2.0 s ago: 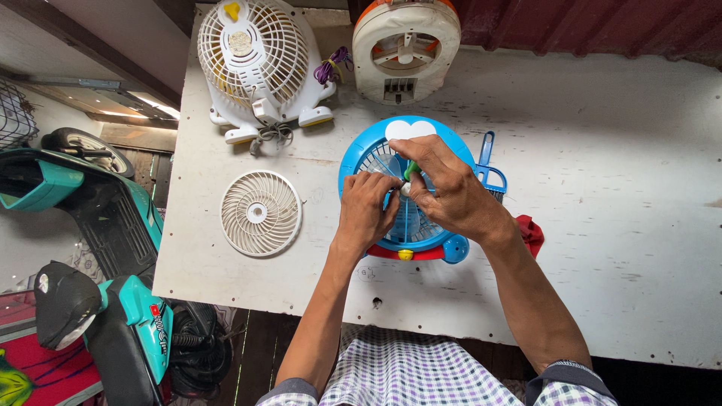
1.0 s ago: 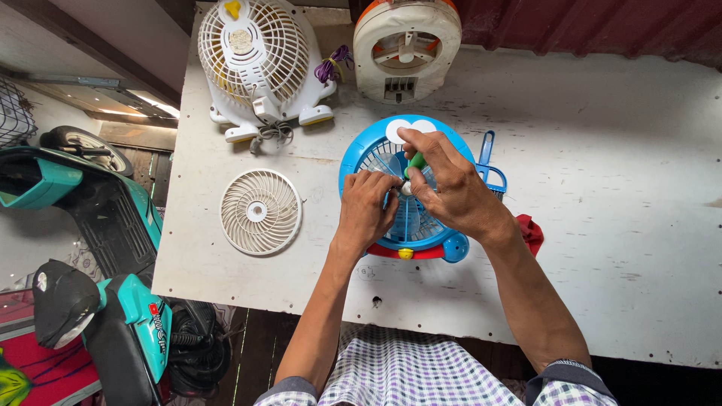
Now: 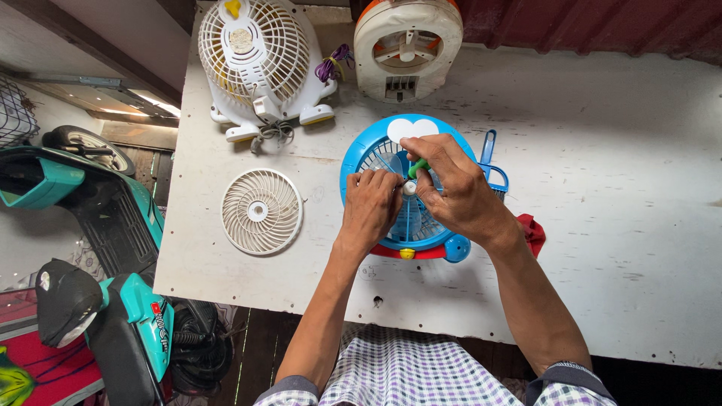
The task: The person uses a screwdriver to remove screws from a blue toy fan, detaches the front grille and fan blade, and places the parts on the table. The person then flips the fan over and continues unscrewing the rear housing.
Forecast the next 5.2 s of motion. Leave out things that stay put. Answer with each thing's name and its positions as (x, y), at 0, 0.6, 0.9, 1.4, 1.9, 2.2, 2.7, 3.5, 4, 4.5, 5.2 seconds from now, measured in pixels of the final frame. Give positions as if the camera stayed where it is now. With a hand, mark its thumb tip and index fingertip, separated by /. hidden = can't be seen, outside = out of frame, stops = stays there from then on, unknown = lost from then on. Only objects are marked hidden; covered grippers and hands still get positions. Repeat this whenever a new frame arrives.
green-handled screwdriver: (417, 168) (421, 167) (418, 166) (349, 178) (283, 200) (274, 204) (279, 202) (276, 199) (330, 179) (428, 175) (434, 189)
left hand: (400, 190)/(399, 183) (400, 189)/(395, 186) (391, 188)/(387, 181) (339, 195)/(334, 187) (292, 213)/(290, 205) (287, 217)/(285, 208) (290, 215)/(287, 202) (287, 211)/(282, 198) (314, 194)/(309, 182) (392, 201)/(392, 181) (402, 200)/(405, 184)
right hand: (414, 175)/(401, 143) (420, 169)/(409, 141) (418, 166)/(410, 138) (350, 178)/(340, 153) (287, 202)/(271, 186) (278, 212)/(266, 197) (281, 208)/(276, 198) (280, 205)/(272, 192) (333, 169)/(330, 149) (439, 159)/(445, 137) (437, 157)/(432, 144)

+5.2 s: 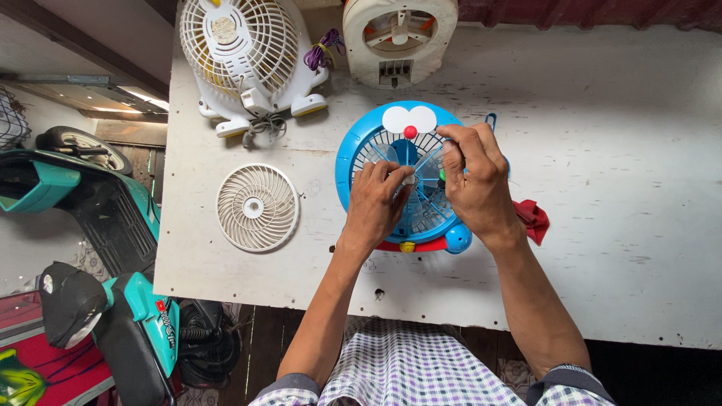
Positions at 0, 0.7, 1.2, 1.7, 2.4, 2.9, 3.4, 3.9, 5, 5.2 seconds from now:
green-handled screwdriver: (442, 176) hidden hidden (382, 181) (289, 190) (273, 182) hidden hidden (456, 165) (471, 165)
small white hub cap: (410, 178) (412, 179) (412, 177) (363, 177) (285, 200) (282, 196) (284, 193) (287, 189) (301, 186) (301, 186)
left hand: (408, 188)/(411, 172) (406, 187)/(410, 168) (402, 190)/(407, 168) (363, 192)/(356, 172) (286, 208)/(276, 195) (281, 203)/(271, 189) (287, 195)/(279, 182) (285, 193)/(277, 177) (364, 168)/(348, 139) (361, 165)/(345, 137)
right hand: (445, 142)/(440, 129) (431, 149)/(424, 137) (421, 153)/(413, 140) (362, 177)/(357, 161) (276, 181)/(279, 170) (264, 185)/(266, 178) (264, 185)/(264, 175) (269, 182)/(271, 173) (477, 141)/(475, 130) (491, 133)/(487, 122)

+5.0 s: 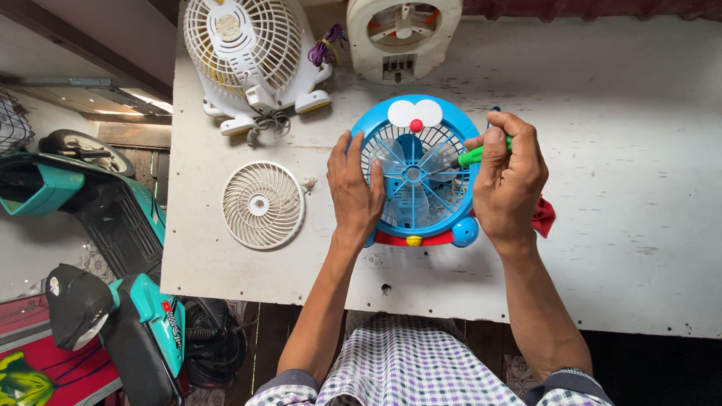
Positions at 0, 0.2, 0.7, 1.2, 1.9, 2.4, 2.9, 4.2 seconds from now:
green-handled screwdriver: (472, 157) (486, 157) hidden hidden hidden hidden hidden (431, 171)
left hand: (375, 163)/(358, 134) (371, 160)/(355, 132) (363, 155)/(352, 132) (363, 158)/(353, 134) (364, 157)/(344, 133) (363, 156)/(349, 134) (359, 153)/(340, 144) (371, 158)/(344, 144)
right hand: (493, 132)/(490, 120) (507, 123)/(502, 112) (470, 141)/(480, 125) (469, 149)/(478, 134) (469, 149)/(477, 128) (470, 148)/(478, 131) (440, 160)/(447, 147) (401, 182)/(420, 155)

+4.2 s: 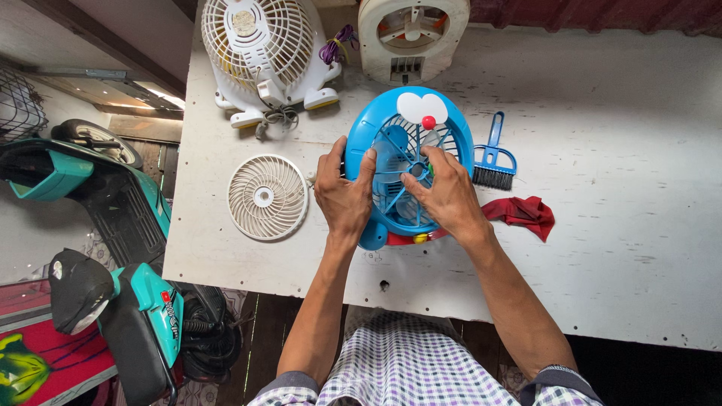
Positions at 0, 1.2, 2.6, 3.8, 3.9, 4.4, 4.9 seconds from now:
green-handled screwdriver: (431, 169) (444, 172) (455, 185) (471, 197) (472, 196) (481, 212) (491, 223)
left hand: (372, 153)/(346, 139) (348, 157)/(378, 156) (348, 162)/(378, 157) (390, 159)/(347, 133) (390, 160)/(351, 136) (397, 166)/(372, 142) (418, 178)/(389, 152)
right hand: (401, 179)/(421, 153) (419, 171)/(431, 161) (432, 162)/(432, 142) (467, 150)/(447, 153) (469, 148)/(452, 165) (476, 155)/(460, 151) (477, 163)/(462, 165)

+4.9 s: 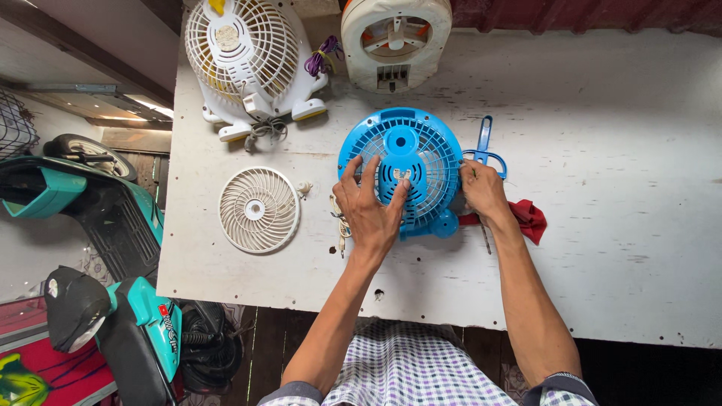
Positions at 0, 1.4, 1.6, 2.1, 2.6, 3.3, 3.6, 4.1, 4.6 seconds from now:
green-handled screwdriver: (483, 226) (478, 106) (458, 92) (392, 86) (384, 89) (374, 95) (370, 95) stops
left hand: (406, 184)/(377, 159) (360, 120)/(363, 113) (359, 114)/(363, 109) (362, 118)/(371, 110) (369, 122)/(372, 113) (369, 128)/(374, 121) stops
right hand: (466, 167)/(452, 168) (478, 96)/(493, 82) (458, 87)/(473, 72) (387, 88)/(394, 71) (378, 92)/(382, 76) (356, 105)/(368, 87) (358, 104)/(360, 80) (358, 109)/(352, 63) (364, 106)/(353, 60)

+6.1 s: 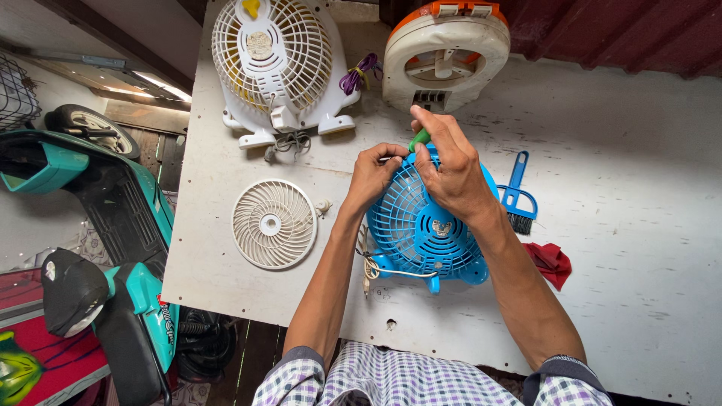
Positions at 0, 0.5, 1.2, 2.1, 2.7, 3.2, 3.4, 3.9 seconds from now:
green-handled screwdriver: (419, 140) (421, 139) (417, 137) (416, 137) (415, 139) (351, 177) (324, 189) (311, 194)
left hand: (400, 160)/(406, 152) (399, 160)/(408, 151) (402, 160)/(407, 153) (403, 161)/(406, 153) (395, 161)/(397, 152) (348, 183)/(349, 174) (327, 194)/(328, 184) (318, 200)/(319, 191)
right hand: (415, 146)/(412, 109) (413, 146)/(411, 113) (415, 144)/(413, 109) (419, 142)/(408, 109) (411, 142)/(410, 108) (343, 184)/(342, 164) (317, 194)/(317, 177) (304, 196)/(305, 183)

